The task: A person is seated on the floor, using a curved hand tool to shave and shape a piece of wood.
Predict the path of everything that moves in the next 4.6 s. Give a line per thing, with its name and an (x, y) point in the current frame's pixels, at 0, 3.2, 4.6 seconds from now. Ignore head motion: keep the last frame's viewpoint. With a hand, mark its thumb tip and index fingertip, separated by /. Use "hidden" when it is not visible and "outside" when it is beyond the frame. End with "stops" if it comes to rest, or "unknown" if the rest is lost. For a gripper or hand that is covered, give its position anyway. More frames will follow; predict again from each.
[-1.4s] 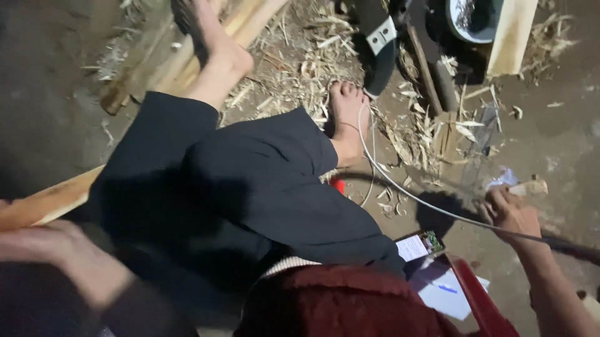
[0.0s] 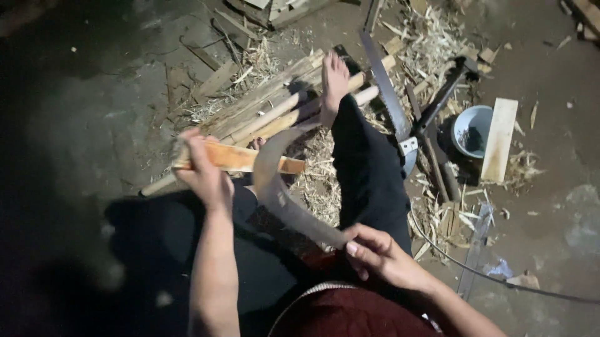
short tapered piece of wood: (239, 159) (218, 182) (241, 174)
curved sickle knife: (305, 221) hidden (260, 216)
left hand: (199, 139)/(202, 135) (179, 167)/(201, 174) (163, 201)/(185, 197)

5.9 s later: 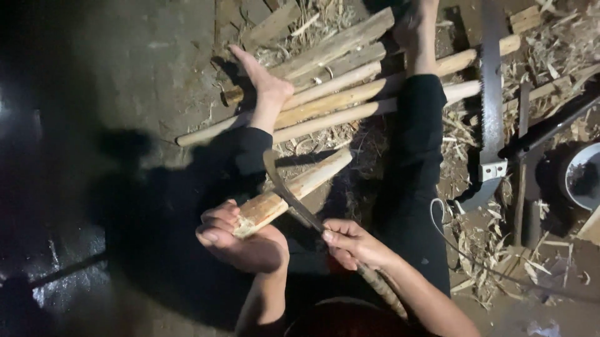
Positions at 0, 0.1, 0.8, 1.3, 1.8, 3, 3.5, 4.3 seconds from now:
curved sickle knife: (307, 216) (308, 215) (306, 211) (305, 217) (315, 208) (295, 223) (309, 201) (305, 204)
left hand: (206, 234)/(231, 226) (212, 232)/(233, 226) (208, 226)/(229, 226) (209, 224)/(234, 224) (215, 227)/(241, 226) (207, 210)/(231, 211) stops
right hand: (322, 238)/(332, 250) (324, 236)/(336, 247) (323, 229)/(333, 242) (323, 234)/(331, 247) (332, 223)/(338, 238) (318, 232)/(328, 245) (322, 221)/(332, 234) (321, 217)/(329, 226)

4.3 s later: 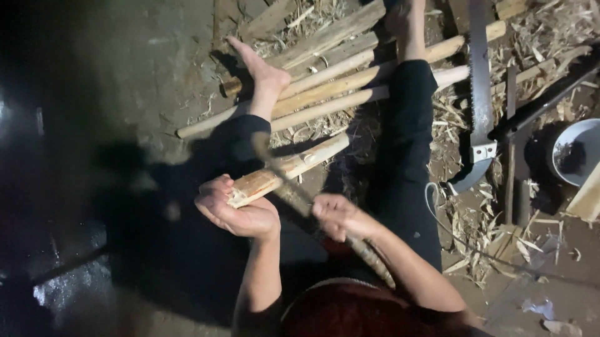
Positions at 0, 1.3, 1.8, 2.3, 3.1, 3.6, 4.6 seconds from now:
short tapered piece of wood: (289, 168) (289, 168) (288, 171) (274, 168) (265, 167) (269, 171) (272, 187)
curved sickle knife: (300, 194) (287, 205) (307, 188) (290, 192) (289, 190) (296, 188) (337, 166)
left hand: (206, 197)/(228, 198) (209, 193)/(214, 187) (219, 198)/(223, 191) (212, 200)/(213, 192) (196, 196)/(198, 189) (204, 198)/(204, 192) (206, 207)/(204, 204)
right hand: (316, 205)/(324, 214) (311, 216)/(314, 222) (319, 204)/(320, 213) (304, 216)/(313, 217) (297, 218)/(306, 217) (304, 212)/(311, 212) (339, 179)/(339, 184)

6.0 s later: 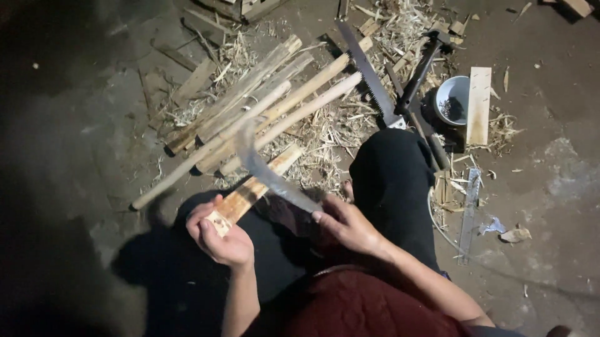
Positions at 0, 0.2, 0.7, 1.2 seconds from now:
short tapered piece of wood: (253, 189) (246, 182) (246, 174) (228, 164)
curved sickle knife: (293, 196) (304, 169) (285, 160) (271, 171)
left hand: (201, 221)/(210, 211) (192, 206)/(206, 200) (209, 198)/(226, 194) (178, 181)/(197, 176)
right hand: (316, 215)/(321, 212) (322, 191)/(326, 193) (300, 174)/(303, 177) (283, 177)/(288, 182)

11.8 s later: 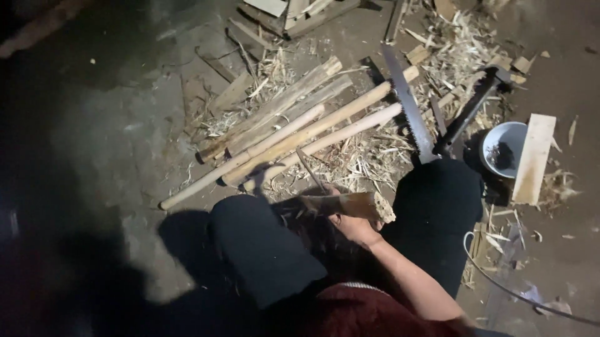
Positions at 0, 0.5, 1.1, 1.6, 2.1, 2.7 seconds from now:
short tapered piece of wood: (349, 205) (346, 203) (308, 233) (283, 213) stops
curved sickle knife: (314, 175) (313, 176) (302, 189) (322, 187) (283, 230) (278, 233)
right hand: (323, 211)/(326, 187) (323, 212)/(321, 183) (316, 221)/(315, 191) (330, 205)/(328, 205) (308, 244)/(310, 251) (306, 244)/(308, 252)

